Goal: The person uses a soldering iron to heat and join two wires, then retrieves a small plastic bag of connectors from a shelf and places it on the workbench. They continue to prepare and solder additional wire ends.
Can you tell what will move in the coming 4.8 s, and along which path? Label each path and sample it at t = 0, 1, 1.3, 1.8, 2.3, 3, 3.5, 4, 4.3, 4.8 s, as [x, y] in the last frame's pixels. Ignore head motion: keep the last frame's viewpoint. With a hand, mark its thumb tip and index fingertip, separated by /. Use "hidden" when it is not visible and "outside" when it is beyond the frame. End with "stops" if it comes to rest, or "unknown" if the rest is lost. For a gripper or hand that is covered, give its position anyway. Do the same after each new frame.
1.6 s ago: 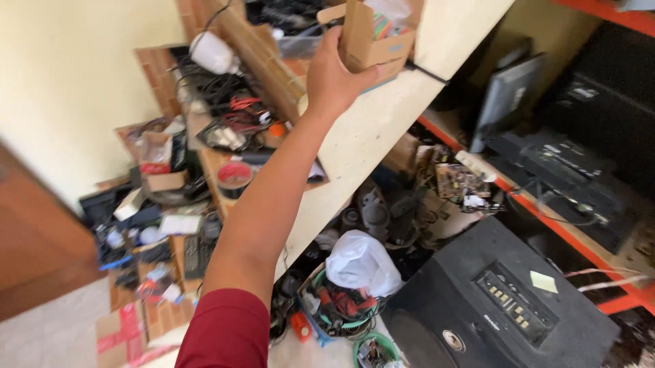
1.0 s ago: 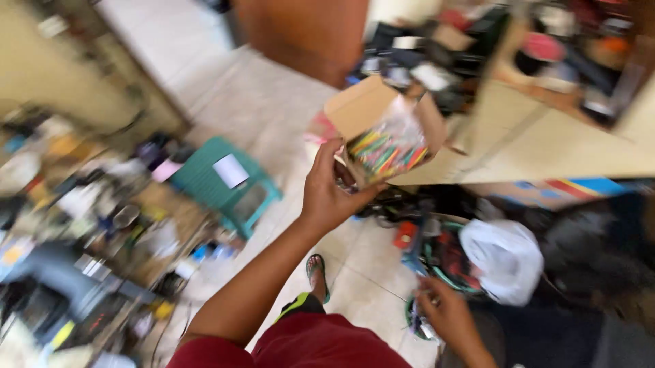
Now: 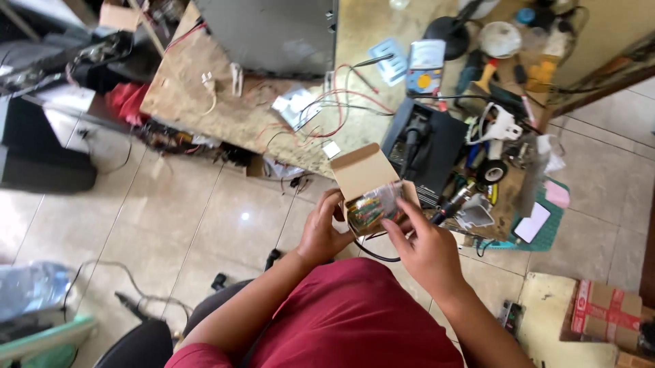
small cardboard box: [372, 196] [262, 126] [252, 111] [243, 99] stops
clear bag of thin colored tubes: [378, 205] [328, 118] [304, 101] [283, 92] [223, 85] [182, 96] [187, 105] [213, 102] [207, 90] [245, 98]
clear bag of thicker colored tubes: hidden hidden hidden [246, 114] [246, 114] [246, 114] [236, 99] [232, 75] [231, 79] [257, 83]
left hand: [365, 228]/[347, 197] [267, 155]/[245, 131] [249, 133]/[235, 109] [228, 133]/[223, 119] [219, 79]/[246, 86] [173, 88]/[186, 89] [182, 99]/[192, 98] [204, 92]/[214, 102] [212, 87]/[219, 92] [239, 105]/[241, 94]
right hand: [387, 226]/[399, 203] [334, 126]/[339, 131] [310, 106]/[311, 111] [293, 88]/[293, 92] [259, 69]/[254, 78] [247, 104]/[238, 98] [248, 85]/[252, 85] [250, 59]/[252, 62] [244, 65]/[245, 68] [271, 75]/[271, 78]

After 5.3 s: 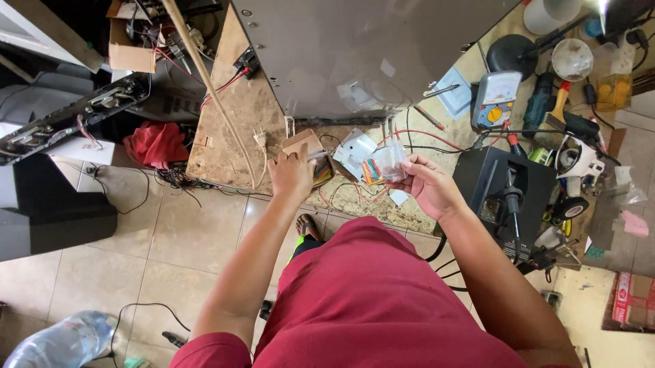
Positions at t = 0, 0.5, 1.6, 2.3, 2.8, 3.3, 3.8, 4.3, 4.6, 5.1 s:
clear bag of thicker colored tubes: [384, 165] [417, 166] [391, 176] [378, 173] [363, 171] [361, 168] [369, 164] [381, 168] [376, 174] [373, 176]
left hand: [311, 167]/[307, 149] [314, 179]/[309, 176] [398, 174]/[395, 175] [386, 170]/[382, 175] [368, 168]/[367, 177] [365, 171]/[363, 179] [364, 171]/[354, 154] [369, 181]/[364, 157] [364, 184]/[363, 157] [361, 188]/[359, 164]
right hand: [405, 165]/[404, 166] [437, 167]/[436, 167] [396, 188]/[401, 185] [390, 182]/[388, 182] [373, 182]/[372, 184] [366, 182]/[364, 180] [395, 164]/[393, 159] [398, 177]/[390, 174] [386, 188]/[381, 179] [381, 190]/[378, 184]

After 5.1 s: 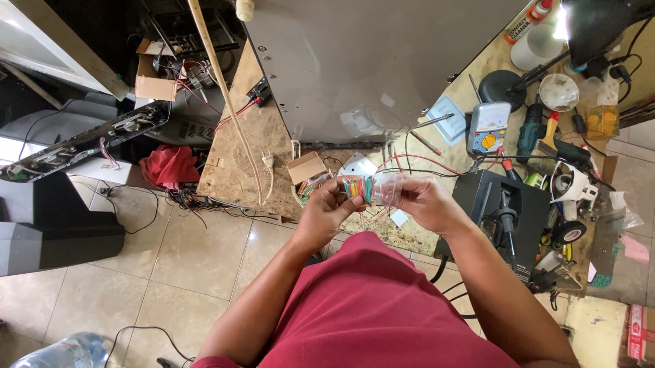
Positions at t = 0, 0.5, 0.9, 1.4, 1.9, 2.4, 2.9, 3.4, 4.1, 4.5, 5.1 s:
clear bag of thicker colored tubes: [372, 190] [369, 194] [367, 197] [359, 191] [361, 192] [361, 194] [359, 200] [354, 202] [348, 207] [333, 206] [309, 215]
left hand: [360, 201]/[359, 179] [354, 201]/[354, 183] [356, 202]/[356, 186] [349, 200]/[348, 188] [354, 203]/[350, 187] [360, 206]/[352, 188] [363, 214]/[355, 194] [361, 220]/[349, 193] [355, 217]/[351, 189] [331, 210]/[331, 198] [303, 217]/[302, 210]
right hand: [379, 202]/[376, 197] [372, 205]/[370, 196] [376, 206]/[376, 200] [413, 184]/[399, 187] [379, 197]/[382, 194] [375, 203]/[373, 202] [371, 210]/[366, 203] [358, 214]/[362, 215] [358, 218]/[364, 217] [385, 197]/[387, 199] [422, 185]/[420, 179]

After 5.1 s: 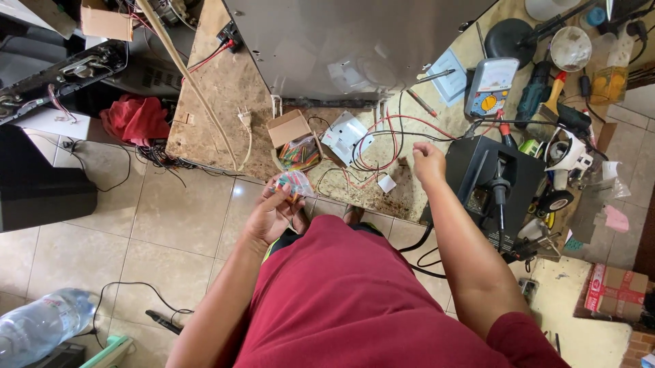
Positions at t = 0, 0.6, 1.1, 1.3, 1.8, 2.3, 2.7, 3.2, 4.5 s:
small cardboard box: [294, 142] [294, 142] [283, 142] [288, 142] [293, 141] [302, 155] [304, 155] stops
clear bag of thicker colored tubes: [293, 185] [320, 197] [290, 150] [294, 152] [302, 149] hidden hidden hidden hidden
left hand: [287, 188]/[286, 179] [323, 193]/[321, 193] [275, 165]/[277, 158] [265, 173]/[264, 160] [285, 162]/[276, 147] [288, 167]/[283, 147] [290, 172]/[290, 150] [293, 180]/[295, 167] [310, 174]/[315, 158]
right hand: [415, 152]/[414, 145] [327, 191]/[324, 188] [293, 161]/[293, 159] [292, 168]/[290, 169] [303, 160]/[304, 159] [311, 164]/[323, 158] [313, 160]/[313, 133] [320, 165]/[316, 159] [328, 163]/[323, 152]

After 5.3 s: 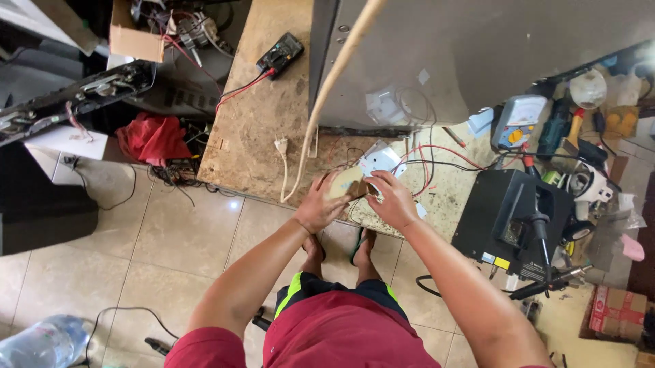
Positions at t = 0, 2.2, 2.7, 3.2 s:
left hand: [348, 205]/[356, 194] [552, 331]/[538, 318] [461, 356]/[446, 345] [395, 343]/[385, 335]

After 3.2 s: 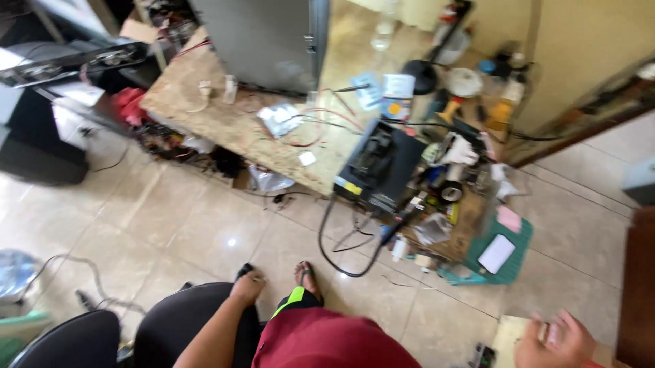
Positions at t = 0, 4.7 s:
left hand: [266, 280]/[263, 278] [167, 195]/[165, 198]
right hand: [516, 297]/[532, 292] [182, 21]/[187, 19]

